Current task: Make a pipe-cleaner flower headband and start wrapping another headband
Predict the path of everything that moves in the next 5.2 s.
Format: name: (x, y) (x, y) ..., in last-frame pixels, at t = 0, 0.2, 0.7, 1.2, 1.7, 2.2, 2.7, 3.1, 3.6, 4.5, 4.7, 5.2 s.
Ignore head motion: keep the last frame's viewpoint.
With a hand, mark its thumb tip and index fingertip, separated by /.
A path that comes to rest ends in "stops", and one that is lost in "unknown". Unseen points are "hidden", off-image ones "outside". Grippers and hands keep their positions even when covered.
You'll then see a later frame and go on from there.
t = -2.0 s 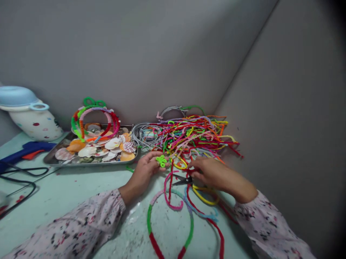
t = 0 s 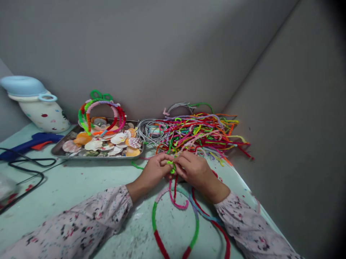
lime green pipe-cleaner flower: (171, 167) (172, 167) (172, 168) (172, 168) (172, 168) (173, 167) (172, 168) (171, 168) (168, 162) (168, 160) (168, 160) (172, 162)
left hand: (176, 165)/(177, 162) (176, 165)/(178, 162) (175, 164)/(176, 162) (176, 165)/(175, 163) (175, 165)/(175, 163) (178, 167)/(177, 164) (176, 166)/(175, 164) (174, 169)/(175, 165) (170, 158)/(169, 156) (170, 158)/(171, 154) (170, 159)/(171, 154) (175, 163)/(174, 157)
right hand: (177, 164)/(177, 166) (177, 164)/(177, 166) (179, 165)/(174, 163) (177, 165)/(176, 165) (176, 164)/(175, 164) (177, 165)/(177, 166) (177, 165)/(175, 163) (179, 152)/(174, 153) (180, 153)/(175, 151) (178, 149)/(176, 148) (184, 149)/(181, 150) (179, 163)/(175, 163)

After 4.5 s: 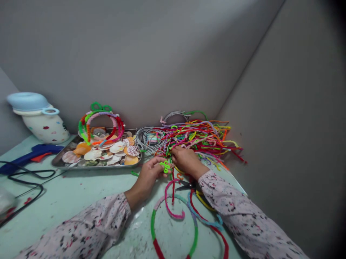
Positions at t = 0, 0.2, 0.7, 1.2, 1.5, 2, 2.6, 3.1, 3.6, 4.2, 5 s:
left hand: (167, 165)/(168, 162) (168, 167)/(168, 162) (172, 170)/(172, 164) (172, 172)/(170, 165) (172, 173)/(170, 165) (171, 172)/(169, 164) (171, 169)/(170, 163) (171, 168)/(170, 161) (171, 169)/(170, 162) (175, 169)/(172, 162) (172, 167)/(168, 163)
right hand: (175, 156)/(173, 155) (180, 155)/(178, 157) (177, 170)/(173, 170) (176, 173)/(172, 171) (175, 173)/(172, 172) (176, 175)/(172, 170) (176, 175)/(169, 170) (176, 175)/(169, 167) (179, 169)/(175, 166) (178, 169)/(176, 172) (177, 168)/(175, 171)

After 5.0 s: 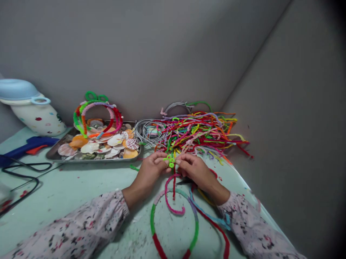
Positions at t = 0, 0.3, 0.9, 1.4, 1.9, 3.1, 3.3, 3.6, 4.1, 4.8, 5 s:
scissors with yellow and red handles: (196, 186) (196, 186) (196, 186) (196, 186) (196, 186) (196, 186) (196, 186) (200, 186) (200, 186) (203, 185) (209, 183)
curled pink pipe cleaner: hidden hidden hidden hidden (167, 201) (171, 199) (170, 197) (169, 195) (168, 194) (168, 189) (167, 191)
left hand: (173, 161)/(168, 157) (171, 158)/(168, 154) (173, 161)/(169, 158) (171, 161)/(168, 158) (171, 161)/(168, 154) (176, 169)/(169, 156) (176, 168)/(168, 155) (174, 165)/(167, 152) (172, 165)/(166, 152) stops
right hand: (178, 162)/(176, 165) (174, 165)/(174, 168) (177, 165)/(175, 168) (181, 162)/(179, 163) (196, 178)/(193, 181) (179, 170)/(178, 171) (190, 175)/(183, 165) (207, 187)/(193, 179) (209, 185)/(194, 180) (211, 188)/(197, 181) (217, 188)/(201, 179)

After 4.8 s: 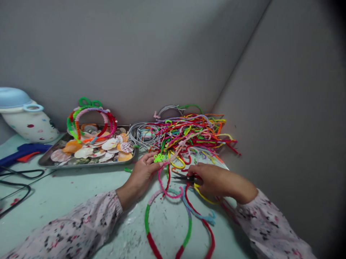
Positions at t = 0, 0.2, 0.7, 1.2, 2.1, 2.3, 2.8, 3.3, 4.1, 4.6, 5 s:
scissors with yellow and red handles: (195, 182) (199, 179) (187, 165) (180, 167) (178, 168) (177, 168) stops
curled pink pipe cleaner: (162, 189) (161, 190) (162, 186) (159, 185) (158, 191) (157, 192) (157, 194) (157, 195) (157, 195) (155, 195) (150, 194)
right hand: (202, 185)/(189, 179) (207, 184)/(193, 177) (184, 174)/(177, 156) (174, 175)/(173, 162) (173, 173)/(170, 162) (173, 173)/(170, 162) (174, 173)/(169, 163) (175, 172)/(170, 165) (173, 175)/(170, 163) (173, 175)/(170, 166) (175, 173)/(171, 168)

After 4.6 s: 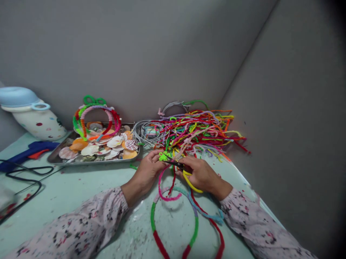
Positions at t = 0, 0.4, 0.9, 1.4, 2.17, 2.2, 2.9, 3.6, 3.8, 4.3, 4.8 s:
lime green pipe-cleaner flower: (164, 156) (165, 156) (163, 155) (164, 156) (170, 160) (170, 160) (171, 163) (170, 162) (170, 161) (171, 163) (172, 164)
scissors with yellow and red handles: (184, 168) (185, 169) (185, 168) (196, 181) (193, 185) stops
curled pink pipe cleaner: (161, 194) (156, 192) (160, 194) (161, 197) (161, 204) (161, 204) (167, 207) (165, 207) (166, 207) (166, 207) (167, 214)
left hand: (169, 164)/(165, 151) (170, 165)/(165, 152) (169, 162)/(163, 150) (170, 162)/(164, 151) (176, 170)/(169, 155) (176, 169)/(169, 155) (176, 170)/(173, 158) (173, 169)/(171, 157) (173, 169)/(172, 157) (175, 169)/(173, 159) (177, 171)/(174, 161)
right hand: (179, 174)/(175, 164) (181, 172)/(177, 167) (183, 174)/(179, 163) (200, 183)/(191, 176) (181, 170)/(179, 171) (181, 170)/(179, 171) (181, 167)/(177, 166) (183, 169)/(176, 167) (183, 170)/(176, 167) (181, 169)/(176, 168) (181, 167)/(177, 166)

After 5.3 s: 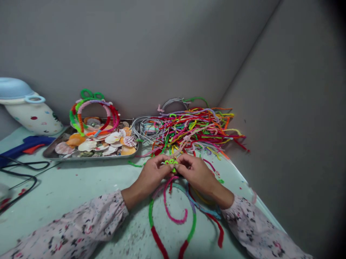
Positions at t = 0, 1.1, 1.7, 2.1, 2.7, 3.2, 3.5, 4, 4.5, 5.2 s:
left hand: (177, 165)/(174, 164) (173, 172)/(173, 171) (175, 168)/(174, 169) (176, 167)/(175, 170) (176, 168)/(177, 170) (178, 169)/(177, 171) (173, 159)/(173, 160) (176, 164)/(179, 160) (177, 162)/(179, 163) (171, 156)/(171, 158)
right hand: (179, 167)/(177, 169) (179, 169)/(176, 171) (178, 167)/(177, 169) (177, 167)/(172, 163) (178, 167)/(172, 166) (178, 167)/(173, 166) (179, 163)/(177, 158) (182, 161)/(181, 164) (181, 163)/(178, 166) (186, 174)/(185, 174)

